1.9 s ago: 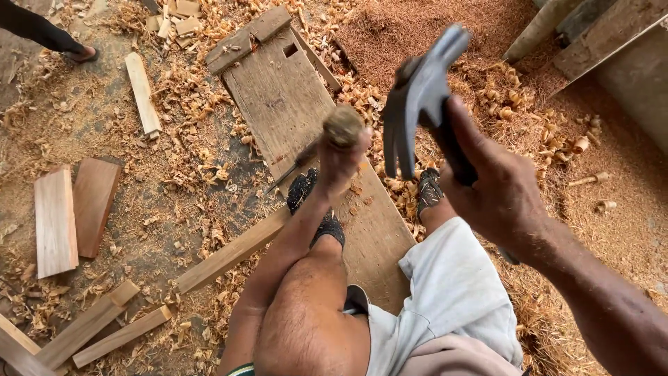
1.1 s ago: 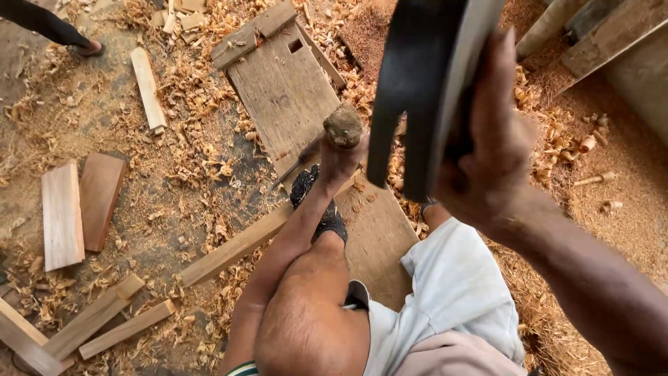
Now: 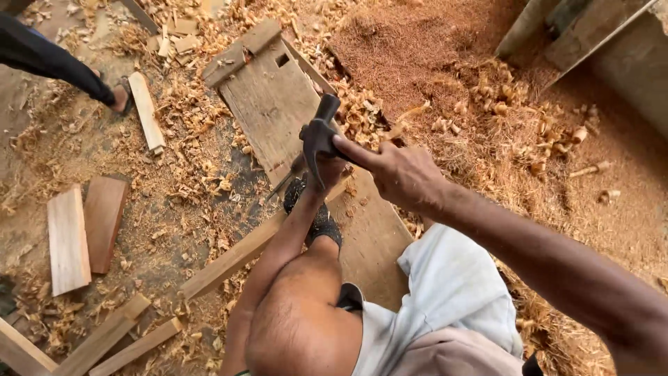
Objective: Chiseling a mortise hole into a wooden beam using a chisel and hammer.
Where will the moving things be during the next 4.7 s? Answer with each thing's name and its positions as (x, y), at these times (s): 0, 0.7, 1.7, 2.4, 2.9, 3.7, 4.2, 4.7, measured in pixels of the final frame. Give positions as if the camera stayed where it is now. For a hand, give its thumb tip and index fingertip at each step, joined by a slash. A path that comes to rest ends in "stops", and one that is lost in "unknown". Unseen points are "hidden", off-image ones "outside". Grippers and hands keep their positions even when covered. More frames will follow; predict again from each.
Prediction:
black claw hammer: (355, 153) (369, 170) (408, 176) (408, 161) (346, 143) (336, 125) (342, 152) (352, 162)
wide chisel with mushroomed wooden handle: (326, 155) (302, 138) (325, 135) (326, 127) (323, 145) (327, 141) hidden hidden
left hand: (346, 140)/(341, 136) (332, 126)/(328, 129) (354, 135)/(350, 137) (351, 129)/(349, 135) (347, 136)/(346, 135) (330, 138)/(331, 123) (306, 132)/(330, 118) (345, 147)/(338, 130)
right hand: (371, 157)/(333, 130) (389, 178)/(354, 142) (418, 197)/(402, 140) (419, 182)/(406, 118) (376, 155)/(336, 123) (371, 135)/(329, 113) (370, 153)/(333, 119) (376, 169)/(338, 139)

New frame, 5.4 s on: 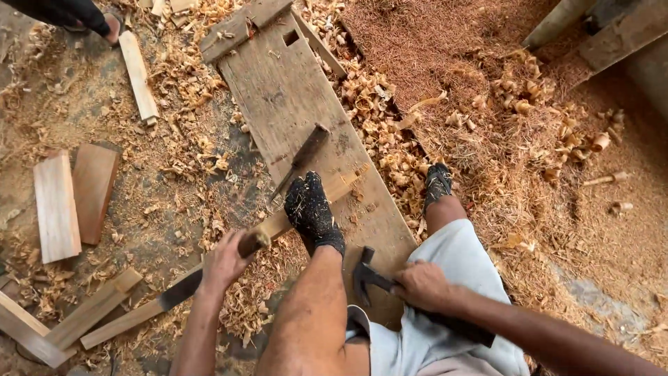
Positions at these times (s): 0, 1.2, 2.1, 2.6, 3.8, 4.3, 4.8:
black claw hammer: (407, 296) (414, 304) (409, 292) (406, 286) (417, 294) (416, 295) (455, 232)
wide chisel with mushroomed wooden handle: (217, 267) (229, 292) (246, 264) (204, 194) (370, 122) (372, 132) (373, 119)
wooden beam with mortise: (278, 223) (282, 227) (290, 252) (277, 225) stops
left hand: (262, 248)/(247, 228) (252, 274)/(229, 249) (257, 277)/(250, 254) (234, 199)/(212, 181) (398, 125)/(399, 126) (400, 135)/(400, 133) (393, 123)/(388, 115)
right hand: (401, 282)/(393, 270) (390, 194)/(383, 170) (373, 196)/(374, 190) (407, 286)/(392, 260) (409, 293)/(385, 266) (409, 293)/(383, 269) (441, 247)/(449, 198)

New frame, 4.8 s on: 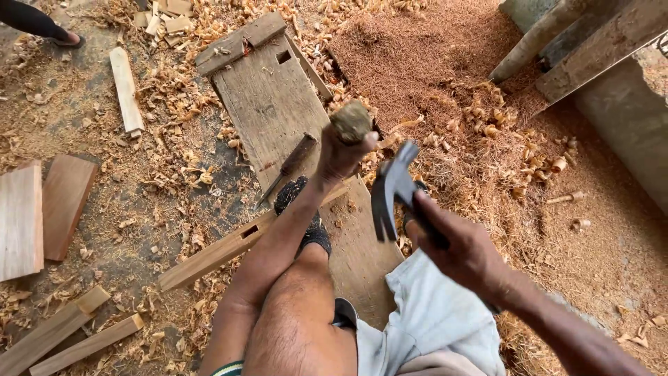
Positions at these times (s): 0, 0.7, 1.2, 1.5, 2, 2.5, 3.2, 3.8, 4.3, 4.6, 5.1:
black claw hammer: (426, 223) (426, 94) (432, 94) (377, 151) (378, 154) (387, 175) (432, 195) (440, 204) (437, 200) (476, 154) (401, 145)
wide chisel with mushroomed wooden handle: (350, 127) (341, 133) (344, 131) (338, 143) (335, 144) (340, 141) (347, 136) (330, 115) (348, 125) (346, 130) (333, 130)
left hand: (368, 131)/(363, 125) (367, 140)/(357, 122) (364, 138)/(355, 133) (365, 145)/(361, 128) (366, 142)/(360, 129) (365, 153)/(362, 144) (368, 147)/(359, 150) (350, 126)/(349, 133) (368, 136)/(367, 136) (365, 137)/(366, 137) (360, 140)/(360, 132)
right hand: (416, 244)/(420, 195) (423, 127)/(409, 78) (420, 129)/(415, 80) (397, 160)/(365, 130) (395, 161)/(362, 137) (406, 178)/(374, 148) (432, 216)/(427, 159) (440, 221)/(434, 166) (438, 221)/(433, 164) (462, 176)/(490, 104) (415, 158)/(390, 114)

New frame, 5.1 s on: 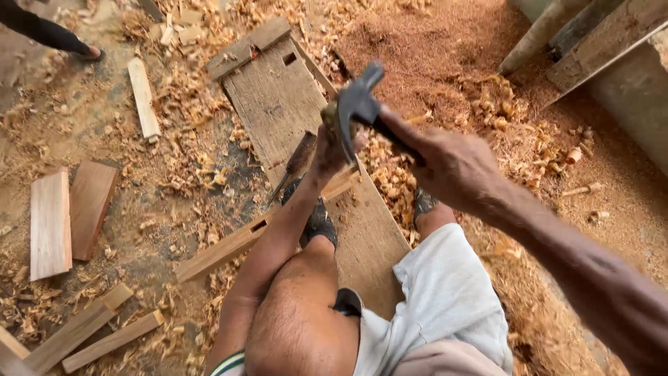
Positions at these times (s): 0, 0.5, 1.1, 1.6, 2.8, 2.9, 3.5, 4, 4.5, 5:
black claw hammer: (397, 139) (371, 148) (394, 123) (395, 127) (411, 284) (405, 296) (399, 282) (407, 263) (410, 251) (402, 248)
wide chisel with mushroomed wooden handle: (334, 123) (336, 140) (330, 124) (325, 111) (302, 107) (299, 111) (288, 101) stops
narrow chisel with dark handle: (294, 165) (294, 165) (294, 165) (294, 165) hidden hidden (299, 135) (297, 170) (314, 149) (313, 143)
left hand: (362, 132)/(362, 124) (359, 130)/(362, 125) (363, 131)/(361, 123) (347, 136)/(349, 130) (327, 123)/(336, 116) (318, 121)/(326, 111) (288, 130)/(286, 107) (278, 223)/(268, 208) (311, 159)/(306, 157) (270, 235)/(259, 216)
right hand: (415, 150)/(387, 106) (394, 153)/(358, 118) (414, 143)/(389, 94) (419, 159)/(385, 121) (423, 297)/(401, 270) (430, 302)/(405, 287) (420, 292)/(395, 269) (405, 271)/(386, 260) (402, 268)/(388, 252) (391, 262)/(377, 243)

